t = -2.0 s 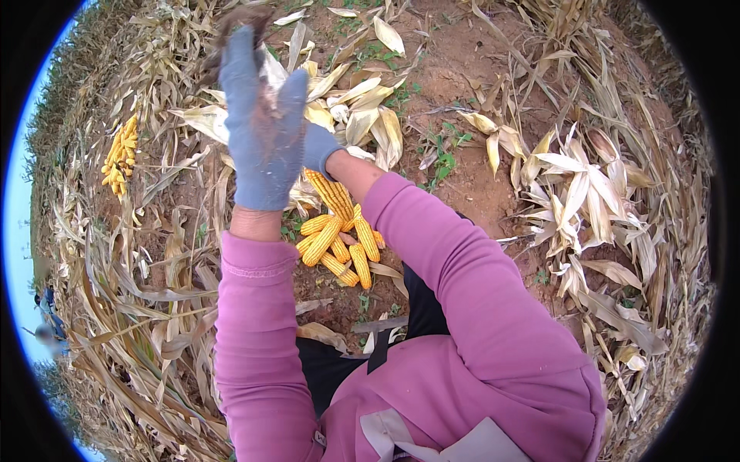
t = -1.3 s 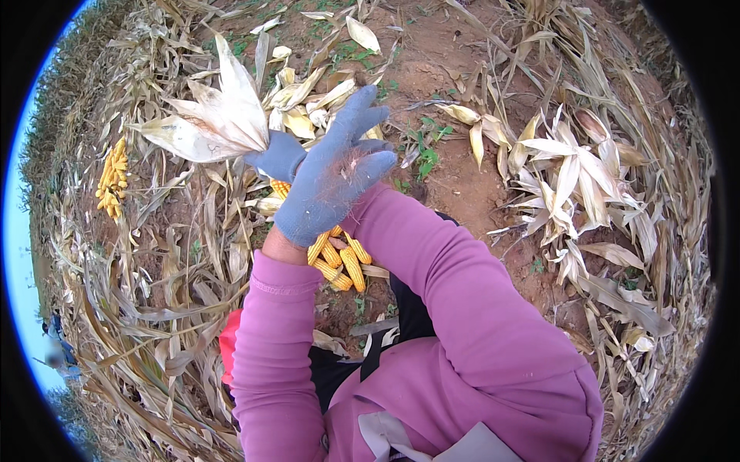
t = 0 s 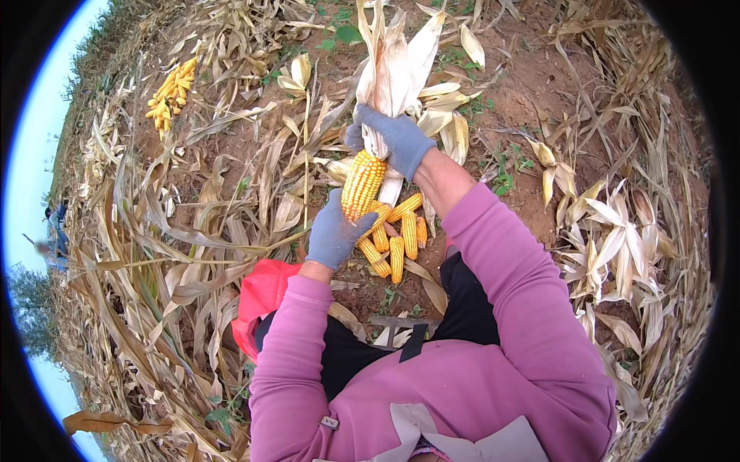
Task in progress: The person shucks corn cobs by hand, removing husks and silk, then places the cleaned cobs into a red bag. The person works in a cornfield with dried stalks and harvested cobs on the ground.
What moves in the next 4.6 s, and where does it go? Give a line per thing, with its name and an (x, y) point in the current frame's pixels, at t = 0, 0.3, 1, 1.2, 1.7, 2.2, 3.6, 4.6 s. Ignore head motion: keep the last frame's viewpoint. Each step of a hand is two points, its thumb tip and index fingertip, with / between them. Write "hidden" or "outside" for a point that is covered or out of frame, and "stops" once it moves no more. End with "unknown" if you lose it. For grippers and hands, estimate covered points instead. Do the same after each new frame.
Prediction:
large yellow corn cob: (362, 188) (364, 189) (366, 193) (367, 207) (375, 193) (405, 225) (406, 246) (382, 245)
pale corn husk bunch: (391, 75) (395, 77) (389, 73) (380, 73) (394, 68) (407, 73) (584, 162) (584, 162)
left hand: (376, 214)/(349, 200) (383, 214)/(354, 196) (374, 214)/(371, 196) (378, 222)/(380, 210) (398, 215)/(387, 197) (403, 219)/(419, 218) (416, 262)/(397, 260) (376, 198)/(369, 189)
right hand: (358, 107)/(353, 120) (365, 101)/(359, 117) (359, 98)/(355, 116) (355, 103)/(351, 122) (362, 95)/(359, 116) (394, 65)/(391, 95) (437, 94)/(434, 95) (433, 168)/(441, 167)

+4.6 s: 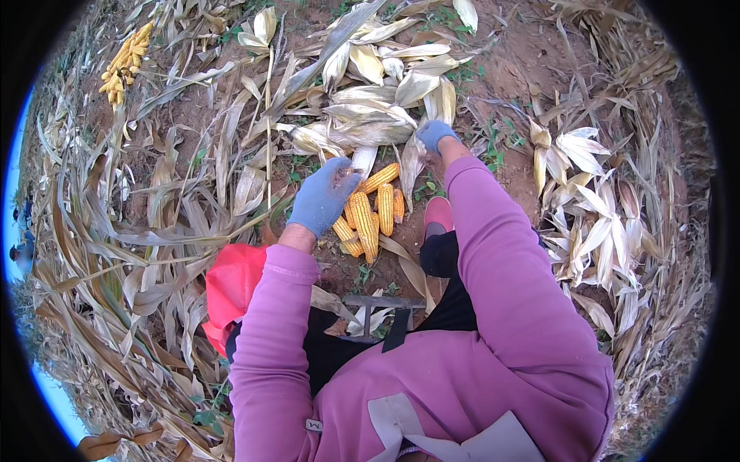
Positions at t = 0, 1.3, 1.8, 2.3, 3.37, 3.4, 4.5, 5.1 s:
corn ear with sparse kernels: (415, 154) (278, 155) (323, 167) (344, 169) (308, 192) (308, 192) (316, 182) (315, 188)
left hand: (353, 181)/(344, 168) (308, 188)/(295, 165) (332, 211)/(319, 177) (337, 222)/(337, 191) (307, 168)/(298, 171) (307, 168)/(298, 171) (299, 159)/(299, 160) (303, 160)/(306, 143)
right hand: (413, 137)/(421, 136) (300, 235)/(321, 220) (375, 76)/(366, 83) (371, 69)/(361, 73) (305, 158)/(307, 151) (304, 159)/(307, 152) (313, 129)/(328, 130) (314, 132)/(329, 134)

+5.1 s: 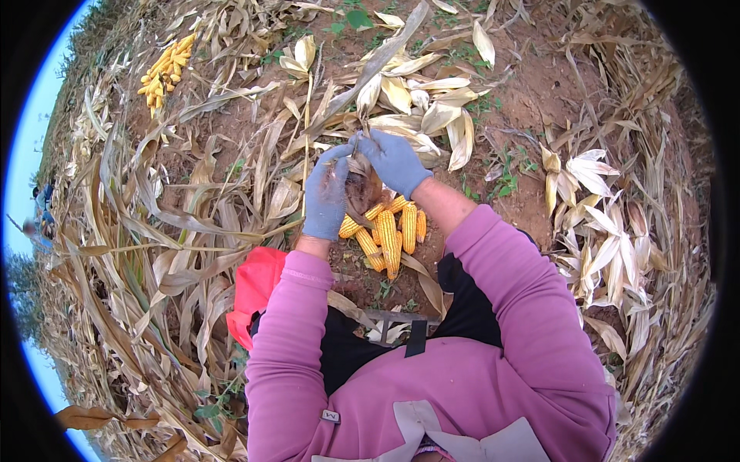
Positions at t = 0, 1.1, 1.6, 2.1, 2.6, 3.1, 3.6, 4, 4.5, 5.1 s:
corn ear with sparse kernels: (360, 179) (362, 173) (355, 175) (359, 180) (361, 177) (365, 158) (389, 154) (397, 150) (377, 148) (352, 157)
left hand: (349, 161)/(351, 148) (356, 164)/(349, 160) (352, 161)/(345, 148) (345, 161)/(343, 161) (346, 160)/(345, 159) (346, 156)/(349, 156) (347, 155)/(356, 173) (369, 177)/(365, 171) (351, 159)/(341, 146) (323, 153)/(340, 155)
right hand: (358, 140)/(368, 145) (362, 139)/(358, 143) (351, 145)/(350, 146) (345, 156)/(352, 151) (354, 146)/(359, 146) (374, 120)/(367, 128) (406, 102)/(398, 106) (440, 89)/(431, 90) (412, 101)/(406, 104) (382, 117)/(378, 125)

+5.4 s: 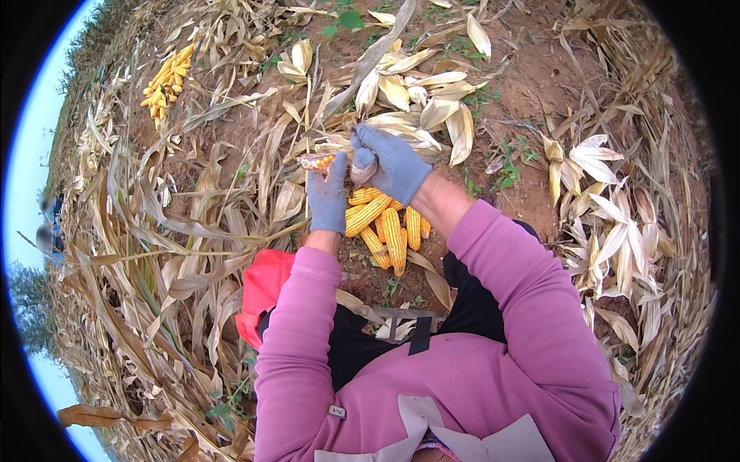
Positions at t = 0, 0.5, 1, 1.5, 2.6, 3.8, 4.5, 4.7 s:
corn ear with sparse kernels: (338, 164) (317, 164) (274, 178) (316, 174) (345, 180) (346, 181) (351, 157) (351, 147)
brownish dry corn husk bunch: hidden hidden (323, 202) (327, 216) (353, 220) (353, 219) (368, 174) (372, 165)
left hand: (338, 156)/(334, 154) (297, 144)/(305, 144) (237, 155)/(245, 150) (325, 142)/(307, 124) (376, 174)/(353, 127) (375, 178)/(357, 132) (362, 161)/(348, 137) (361, 154)/(353, 137)
right hand: (361, 126)/(358, 136) (315, 195)/(318, 206) (342, 259)/(352, 253) (352, 145)/(362, 115) (360, 159)/(350, 149) (363, 158)/(363, 155) (369, 143)/(369, 140) (370, 140)/(370, 136)

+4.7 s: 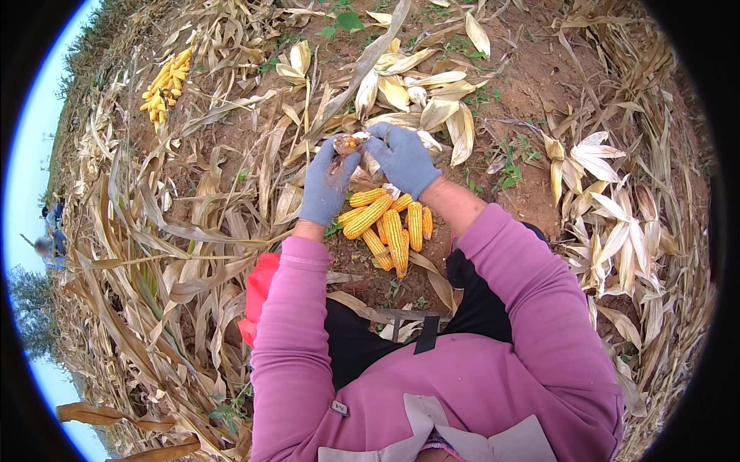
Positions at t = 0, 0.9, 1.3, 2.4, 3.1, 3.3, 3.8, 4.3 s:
corn ear with sparse kernels: (350, 150) (331, 155) (339, 155) (349, 160) (345, 152) (339, 150) (335, 156) (329, 154)
brownish dry corn husk bunch: (372, 167) (362, 160) (365, 165) (374, 182) (374, 167) (371, 163) (371, 188) (362, 183)
left hand: (361, 157)/(353, 140) (340, 148)/(339, 141) (344, 152)/(346, 139) (356, 163)/(355, 139) (349, 152)/(347, 132) (336, 144)/(340, 135) (332, 146)/(339, 142) (327, 146)/(332, 141)
right hand: (370, 142)/(370, 139) (370, 135)/(372, 125) (365, 141)/(368, 133) (360, 164)/(361, 152) (372, 139)/(374, 132) (369, 134)/(371, 129) (354, 156)/(360, 126) (348, 196)/(353, 144)

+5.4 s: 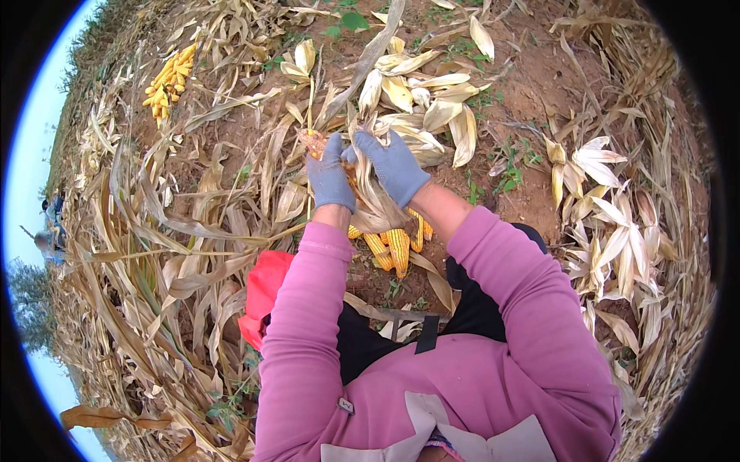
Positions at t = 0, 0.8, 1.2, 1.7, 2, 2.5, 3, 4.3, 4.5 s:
corn ear with sparse kernels: (330, 156) (293, 166) (307, 164) (317, 171) (398, 188) (277, 176) (316, 170) (321, 137) (325, 136)
brownish dry corn husk bunch: (372, 196) (344, 214) (361, 231) (365, 239) (369, 251) (382, 138) (575, 174) stops
left hand: (336, 136)/(332, 133) (270, 128)/(274, 132) (288, 123)/(291, 124) (302, 131)/(304, 129) (400, 165)/(389, 155) (228, 151)/(250, 154) (258, 140)/(286, 142) (285, 135)/(301, 140) (250, 138)/(263, 140)
right hand: (357, 131)/(353, 137) (340, 206)/(341, 160) (335, 223)/(334, 164) (335, 234)/(324, 203) (343, 218)/(341, 203) (409, 154)/(414, 138) (551, 153)/(561, 130) (354, 144)/(356, 154) (363, 140)/(364, 152)

